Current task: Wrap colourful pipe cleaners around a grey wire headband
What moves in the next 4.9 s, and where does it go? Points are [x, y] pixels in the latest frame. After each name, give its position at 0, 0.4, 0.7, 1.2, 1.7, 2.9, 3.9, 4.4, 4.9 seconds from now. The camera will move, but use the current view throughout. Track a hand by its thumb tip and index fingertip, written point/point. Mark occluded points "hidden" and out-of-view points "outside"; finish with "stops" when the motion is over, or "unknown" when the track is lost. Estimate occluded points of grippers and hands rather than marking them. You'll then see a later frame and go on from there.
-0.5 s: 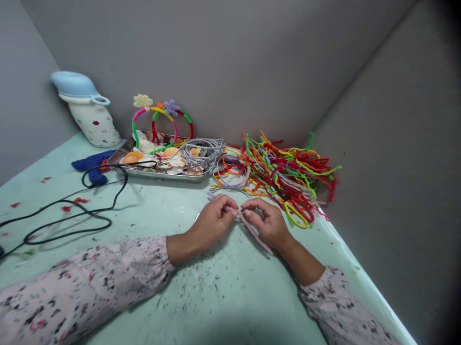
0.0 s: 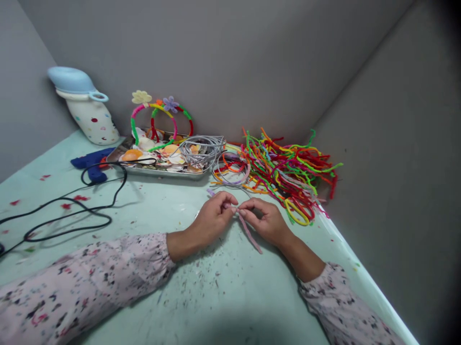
pale pink pipe cleaner: [247, 230] [246, 228] [245, 225] [241, 211] [242, 204] [249, 193] stops
left hand: [235, 209]/[237, 207] [236, 209]/[237, 207] [235, 208]/[236, 207] [235, 206]/[235, 207] [236, 208]/[236, 209] [241, 210]/[244, 215] [242, 211]/[245, 219] [239, 211]/[242, 216] [237, 211]/[239, 219]
right hand: [241, 213]/[238, 212] [242, 213]/[239, 211] [242, 212]/[239, 210] [243, 212]/[238, 210] [245, 212]/[240, 211] [251, 201]/[250, 200] [248, 203]/[246, 210] [246, 204]/[245, 211] [244, 206]/[243, 212]

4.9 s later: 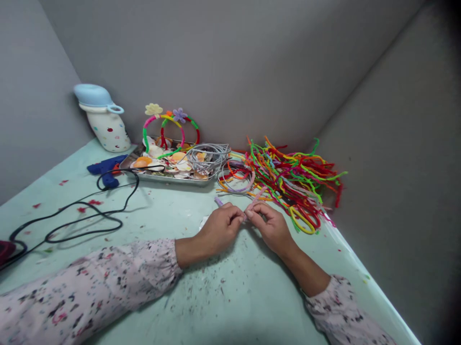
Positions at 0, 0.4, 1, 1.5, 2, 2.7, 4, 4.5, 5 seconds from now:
pale pink pipe cleaner: [255, 203] [258, 203] [258, 205] [256, 206] [257, 211] [260, 237] [245, 236] [246, 232] [247, 230]
left hand: [242, 217]/[243, 225] [244, 218]/[245, 225] [241, 217]/[243, 224] [241, 217]/[243, 216] [240, 216]/[243, 214] [241, 217]/[244, 221] [238, 215]/[241, 215] stops

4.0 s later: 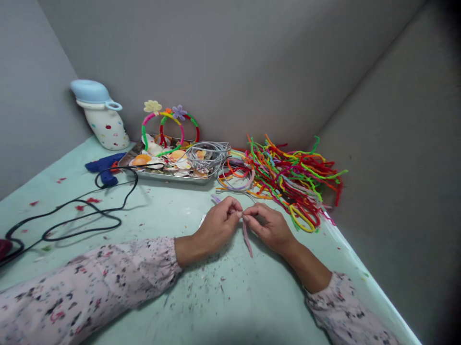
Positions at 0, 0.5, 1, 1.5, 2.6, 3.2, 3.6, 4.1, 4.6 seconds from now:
pale pink pipe cleaner: [246, 235] [247, 231] [247, 228] [246, 218] [241, 207] [245, 202] [250, 203] [255, 203] [255, 201]
left hand: [239, 214]/[241, 214] [239, 212]/[242, 212] [239, 211]/[242, 211] [241, 211]/[243, 213] [243, 213]/[244, 213] [242, 211]/[246, 215] [244, 215]/[248, 220] [248, 219]/[249, 224] [247, 217]/[252, 224]
right hand: [247, 218]/[243, 216] [248, 218]/[241, 215] [248, 218]/[242, 215] [248, 217]/[245, 216] [250, 217]/[250, 205] [249, 215]/[249, 213] [252, 210]/[247, 212] [254, 208]/[253, 214] [255, 207]/[253, 214]

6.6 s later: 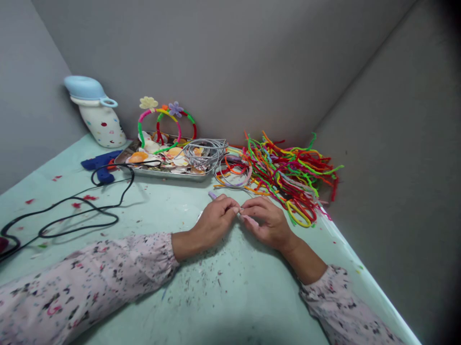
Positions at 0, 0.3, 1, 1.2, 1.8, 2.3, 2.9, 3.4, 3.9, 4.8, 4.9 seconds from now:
pale pink pipe cleaner: [248, 218] [245, 224] [245, 230] [243, 225] [243, 216] [243, 211] [238, 210] [242, 198] [251, 200] stops
right hand: [245, 219]/[241, 217] [246, 219]/[238, 215] [243, 214]/[239, 213] [243, 213]/[240, 213] [244, 216]/[241, 214] [246, 211]/[243, 212] [245, 214]/[242, 208] [245, 208]/[250, 199] [249, 205]/[251, 195] [247, 207]/[246, 210] [247, 206]/[247, 209]

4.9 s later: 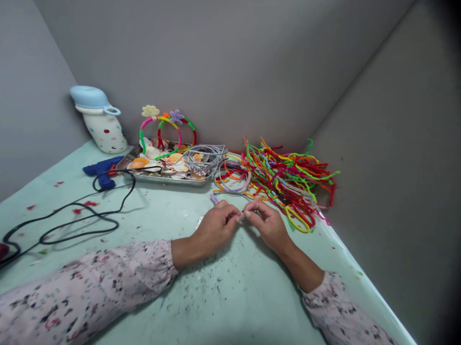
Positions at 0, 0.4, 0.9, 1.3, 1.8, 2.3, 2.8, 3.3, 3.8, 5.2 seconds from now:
pale pink pipe cleaner: [249, 206] [250, 209] [249, 219] [246, 224] [245, 229] [238, 229] [237, 226] [238, 221] [241, 215] [250, 208]
left hand: [239, 216]/[243, 220] [238, 215]/[243, 220] [238, 214]/[240, 219] [237, 214]/[239, 219] [236, 215]/[239, 219] [234, 215]/[236, 213] [235, 215]/[236, 215] [237, 212]/[237, 213] [238, 213]/[239, 213] [242, 220]/[245, 224]
right hand: [246, 212]/[246, 214] [246, 215]/[246, 217] [244, 218]/[244, 218] [244, 220]/[241, 220] [246, 219]/[243, 216] [242, 218]/[240, 218] [243, 218]/[240, 218] [245, 219]/[241, 217] [246, 217]/[243, 217] [250, 208]/[252, 196]

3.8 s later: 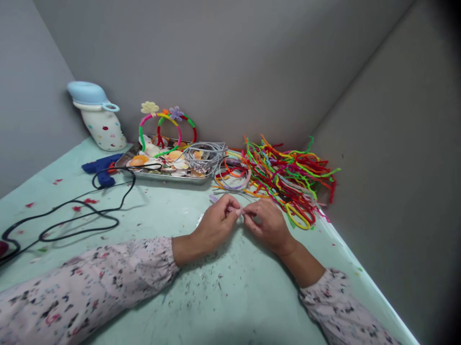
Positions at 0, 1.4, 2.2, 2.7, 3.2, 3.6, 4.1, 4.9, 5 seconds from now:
pale pink pipe cleaner: [241, 213] [250, 206] [250, 204] [248, 203] [247, 208] [242, 218] [239, 222] stops
left hand: [239, 211]/[239, 211] [243, 218]/[246, 222] [241, 215]/[247, 222] [240, 215]/[246, 219] [240, 215]/[242, 225] [236, 212]/[238, 221] [238, 212]/[237, 220] [236, 213]/[239, 211] [236, 213]/[238, 210]
right hand: [246, 215]/[243, 215] [250, 206]/[252, 194] [250, 205]/[254, 196] [248, 208]/[247, 212] [249, 210]/[247, 215] [245, 222]/[242, 223] [242, 228]/[236, 225] [242, 222]/[242, 217] [242, 221]/[242, 217]

